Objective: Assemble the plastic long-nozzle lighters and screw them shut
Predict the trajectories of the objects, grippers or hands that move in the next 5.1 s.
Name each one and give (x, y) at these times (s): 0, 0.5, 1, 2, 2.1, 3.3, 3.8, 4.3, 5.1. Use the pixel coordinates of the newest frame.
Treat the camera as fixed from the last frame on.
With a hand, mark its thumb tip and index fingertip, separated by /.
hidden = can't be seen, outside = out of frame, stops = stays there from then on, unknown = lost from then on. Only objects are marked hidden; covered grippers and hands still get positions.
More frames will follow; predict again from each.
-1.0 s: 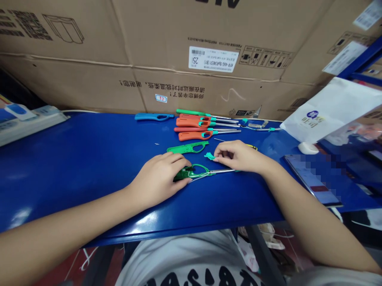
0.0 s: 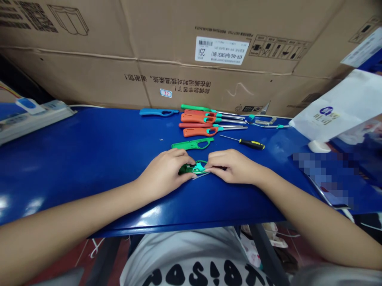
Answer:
green lighter body with long metal nozzle: (193, 170) (193, 171) (194, 171) (198, 171) (198, 171) (207, 170) (208, 170) (203, 167) (202, 167)
small teal trigger piece: (199, 167) (198, 168) (199, 169) (201, 168) (201, 169) (204, 167) (206, 167) (209, 164) (208, 163)
clear lighter fuel tank: (263, 122) (263, 122) (263, 122) (263, 122) (263, 122) hidden (263, 127) (219, 150) (198, 154)
spare metal nozzle with wire: (281, 126) (281, 126) (281, 126) (281, 126) (281, 126) (281, 126) (289, 133) stops
left hand: (194, 175)/(195, 166) (194, 175)/(194, 167) (195, 175)/(198, 164) (202, 178)/(203, 165) (201, 180)/(205, 167) (194, 180)/(206, 174) (194, 178)/(206, 175) (200, 171)/(205, 153) (199, 157)/(197, 156)
right hand: (208, 170)/(209, 175) (207, 170)/(208, 177) (206, 170)/(208, 173) (213, 170)/(215, 170) (213, 175)/(214, 175) (257, 129)/(255, 121) (258, 131)/(255, 128) (217, 149)/(217, 145) (212, 171)/(211, 169)

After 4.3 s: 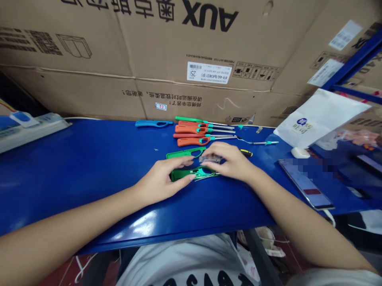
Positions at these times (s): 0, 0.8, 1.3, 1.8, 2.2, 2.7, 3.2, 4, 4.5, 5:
clear lighter fuel tank: (210, 159) (191, 162) (189, 160) (190, 160) (192, 160) (191, 162) (192, 164) (192, 166) stops
left hand: (193, 179)/(198, 162) (192, 166)/(190, 165) (190, 163)/(188, 163) (190, 163)/(188, 162) (190, 164)/(189, 163) (189, 163)/(189, 164) (190, 165)/(188, 165) (190, 166)/(190, 167) stops
right hand: (209, 158)/(208, 154) (204, 179)/(203, 177) (211, 179)/(205, 177) (210, 178)/(206, 177) (204, 175)/(203, 175) (198, 167)/(200, 168) (200, 167)/(200, 168) (200, 171)/(200, 170) stops

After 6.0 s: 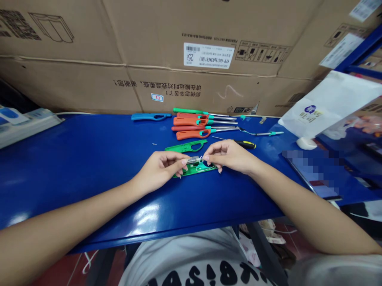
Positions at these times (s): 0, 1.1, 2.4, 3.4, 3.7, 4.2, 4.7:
small teal trigger piece: (202, 166) (202, 166) (195, 163) (194, 163) (194, 163) (197, 163) (199, 164)
clear lighter fuel tank: (192, 160) (188, 158) (182, 166) (181, 167) (182, 167) (185, 166) (187, 166)
left hand: (192, 164)/(192, 160) (188, 160)/(187, 159) (180, 166)/(182, 169) (182, 171)/(185, 167) (183, 168)/(183, 168) (184, 168)/(186, 167) (184, 169)/(190, 166)
right hand: (200, 160)/(203, 161) (208, 149)/(206, 151) (215, 163)/(211, 166) (216, 164)/(211, 166) (213, 164)/(212, 166) (216, 166)/(214, 165) (208, 167)/(206, 168)

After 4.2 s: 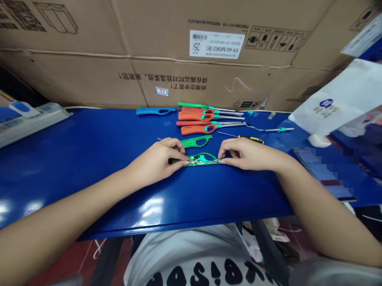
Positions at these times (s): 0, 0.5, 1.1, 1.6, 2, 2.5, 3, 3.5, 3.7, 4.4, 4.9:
green lighter cover shell: (193, 142) (193, 142) (193, 142) (193, 142) (193, 142) (193, 142) (193, 142) (193, 142) (193, 144) (198, 148) (196, 161)
left hand: (188, 163)/(191, 162) (189, 164)/(194, 161) (190, 170)/(203, 165) (189, 170)/(203, 167) (190, 171)/(205, 167) (192, 170)/(205, 166) (191, 169)/(202, 167) (185, 157)/(194, 154) (183, 152)/(188, 149) (188, 158)/(192, 147) (186, 168)/(192, 160)
right hand: (221, 162)/(220, 161) (213, 162)/(211, 164) (212, 162)/(210, 165) (212, 161)/(210, 164) (212, 162)/(211, 164) (212, 162)/(210, 165) (211, 162)/(210, 165) (219, 143)/(209, 140) (218, 145)/(208, 147) (212, 143)/(210, 139) (208, 167)/(202, 155)

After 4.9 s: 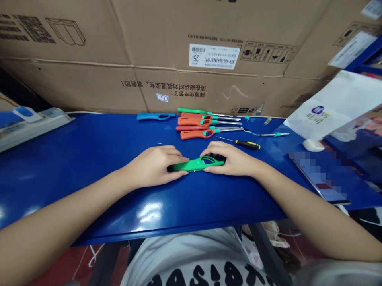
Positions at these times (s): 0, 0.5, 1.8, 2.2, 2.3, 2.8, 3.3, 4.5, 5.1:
green lighter body with long metal nozzle: (196, 167) (196, 167) (195, 166) (195, 160) (196, 159) (197, 154) (196, 164) (185, 152) (190, 160)
green lighter cover shell: (195, 164) (195, 165) (193, 164) (194, 159) (194, 158) (196, 153) (195, 164) (183, 152) (189, 160)
left hand: (185, 172)/(191, 164) (184, 172)/(189, 165) (190, 171)/(189, 168) (186, 166)/(186, 162) (187, 165)/(187, 161) (188, 150)/(185, 164) (198, 170)/(195, 169) (176, 158)/(180, 156) (185, 166)/(185, 167)
right hand: (206, 171)/(201, 159) (205, 173)/(201, 161) (208, 170)/(201, 169) (208, 166)/(205, 163) (211, 163)/(208, 161) (213, 156)/(208, 151) (204, 167)/(197, 162) (219, 157)/(218, 151) (209, 164)/(208, 163)

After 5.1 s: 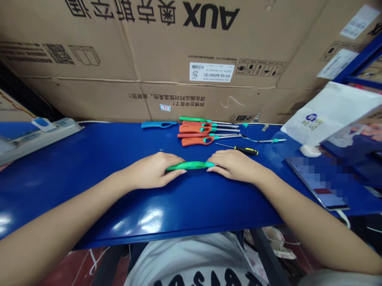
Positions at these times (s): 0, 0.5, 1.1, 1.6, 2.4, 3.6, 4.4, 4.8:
green lighter body with long metal nozzle: (191, 166) (190, 166) (192, 168) (192, 169) (202, 165) (204, 174) (207, 174) (209, 175)
green lighter cover shell: (190, 165) (189, 166) (191, 168) (190, 169) (201, 165) (204, 174) (206, 174) (209, 175)
black and yellow screwdriver: (242, 149) (242, 149) (242, 149) (242, 149) hidden (193, 157) (200, 141) (214, 143)
left hand: (186, 172)/(186, 172) (192, 168)/(178, 179) (193, 173)/(180, 182) (191, 175)/(179, 182) (187, 174)/(193, 163) (194, 183)/(197, 173) (196, 185)/(196, 174) (202, 182)/(200, 169)
right hand: (209, 169)/(208, 169) (210, 168)/(211, 170) (210, 169)/(211, 170) (210, 170)/(211, 171) (219, 163)/(224, 162) (198, 161)/(197, 158) (206, 138)/(209, 142) (222, 129)/(224, 137)

